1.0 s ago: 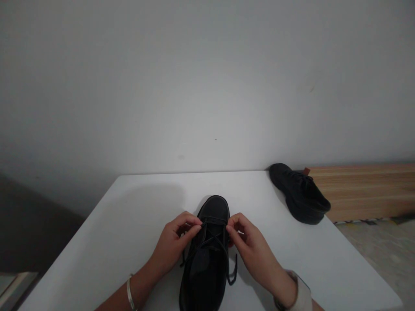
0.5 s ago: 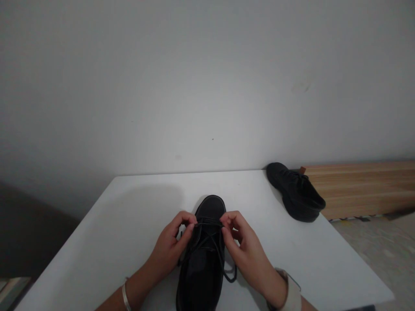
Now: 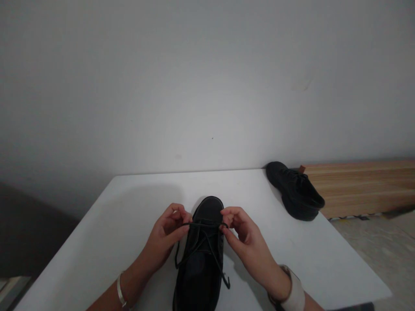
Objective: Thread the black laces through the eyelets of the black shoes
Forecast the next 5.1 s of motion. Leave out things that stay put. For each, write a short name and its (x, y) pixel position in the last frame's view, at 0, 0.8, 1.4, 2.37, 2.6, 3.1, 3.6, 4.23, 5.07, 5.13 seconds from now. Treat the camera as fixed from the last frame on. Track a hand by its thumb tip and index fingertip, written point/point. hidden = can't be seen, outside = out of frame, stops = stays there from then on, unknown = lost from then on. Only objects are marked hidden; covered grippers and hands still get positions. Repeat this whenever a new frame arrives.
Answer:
black shoelace: (207, 232) (228, 217) (227, 218) (206, 230) (206, 229) (208, 228) (226, 228) (228, 228) (257, 208) (257, 205)
left hand: (191, 225)/(185, 218) (178, 212)/(174, 208) (159, 205)/(163, 208) (195, 236)/(200, 212) (197, 250)/(206, 212) (200, 248)/(207, 219) (202, 250)/(207, 219) (201, 251)/(206, 218) (202, 248)/(200, 220) (202, 248)/(200, 220)
right hand: (222, 226)/(222, 215) (272, 197)/(267, 192) (272, 198)/(249, 207) (222, 225)/(219, 225) (222, 222)/(222, 226) (226, 216)/(226, 219) (250, 201)/(252, 202) (252, 202)/(251, 202) (313, 193)/(309, 194) (316, 196)/(318, 199)

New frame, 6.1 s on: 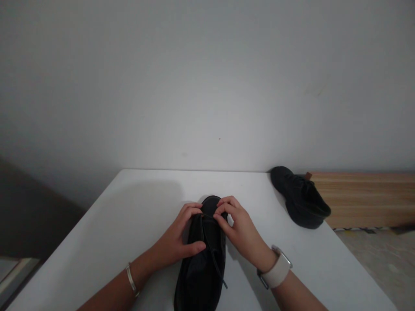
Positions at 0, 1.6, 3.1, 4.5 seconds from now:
black leather shoe: (205, 254) (211, 238) hidden (201, 255)
black shoelace: (209, 233) (42, 260) (107, 272) (107, 272)
right hand: (217, 214)/(215, 218) (48, 265)/(27, 267) (171, 257)/(152, 255) (206, 292)/(194, 301)

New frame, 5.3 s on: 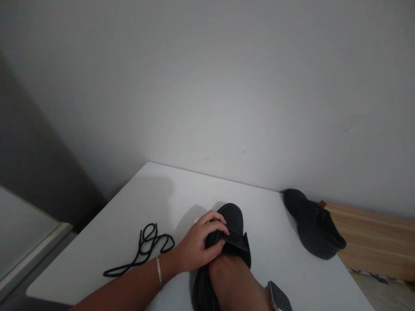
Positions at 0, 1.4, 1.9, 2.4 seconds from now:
black leather shoe: (228, 247) (222, 254) (227, 247) (233, 241)

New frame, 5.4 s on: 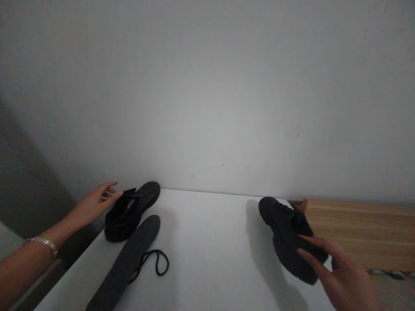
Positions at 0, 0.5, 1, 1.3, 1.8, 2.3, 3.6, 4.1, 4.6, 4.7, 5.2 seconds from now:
black leather shoe: (292, 239) (253, 269) (254, 253) (254, 257) (260, 264) (264, 262) (260, 265) (259, 267) (262, 269) stops
black shoelace: (289, 216) (289, 216) (289, 216) (251, 251) (253, 252) (257, 255) (251, 251) (251, 252) (253, 254) stops
left hand: (124, 187)/(120, 185) (247, 279)/(250, 252) (242, 263)/(249, 254) (239, 258)/(250, 254) (243, 256)/(250, 253) (243, 258)/(246, 260) (243, 251)/(239, 255) (245, 253)/(240, 256) (248, 259)/(243, 260) (247, 256)/(242, 260) (238, 246)/(232, 257)

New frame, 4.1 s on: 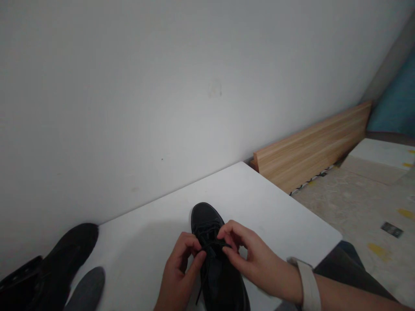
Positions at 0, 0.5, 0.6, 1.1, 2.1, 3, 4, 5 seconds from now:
left hand: (203, 250)/(201, 255) (207, 257)/(203, 260) (205, 253)/(203, 260) (194, 247)/(193, 262) (186, 245)/(188, 271) (203, 248)/(202, 251) (198, 247)/(200, 246) (198, 247)/(197, 244)
right hand: (225, 249)/(219, 243) (224, 243)/(224, 242) (225, 241)/(229, 244) (229, 232)/(235, 243) (226, 231)/(227, 242) (221, 236)/(225, 239) (227, 234)/(227, 235) (227, 233)/(225, 232)

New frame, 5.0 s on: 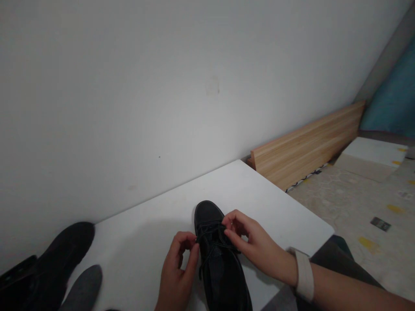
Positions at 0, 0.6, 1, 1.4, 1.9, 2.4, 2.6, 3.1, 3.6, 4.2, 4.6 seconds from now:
left hand: (196, 243)/(196, 240) (197, 245)/(197, 247) (193, 243)/(194, 246) (196, 243)/(196, 246) (196, 241)/(196, 246) (195, 242)/(195, 243) (190, 241)/(190, 242) (192, 242)/(192, 242) (191, 242)/(191, 241) (179, 242)/(178, 239) (168, 242)/(169, 238)
right hand: (225, 230)/(223, 228) (227, 229)/(227, 231) (228, 226)/(231, 230) (226, 228)/(230, 233) (226, 229)/(229, 233) (225, 231)/(227, 235) (230, 220)/(230, 224) (229, 221)/(228, 223) (228, 222)/(228, 224) (239, 207)/(239, 212) (242, 208)/(239, 214)

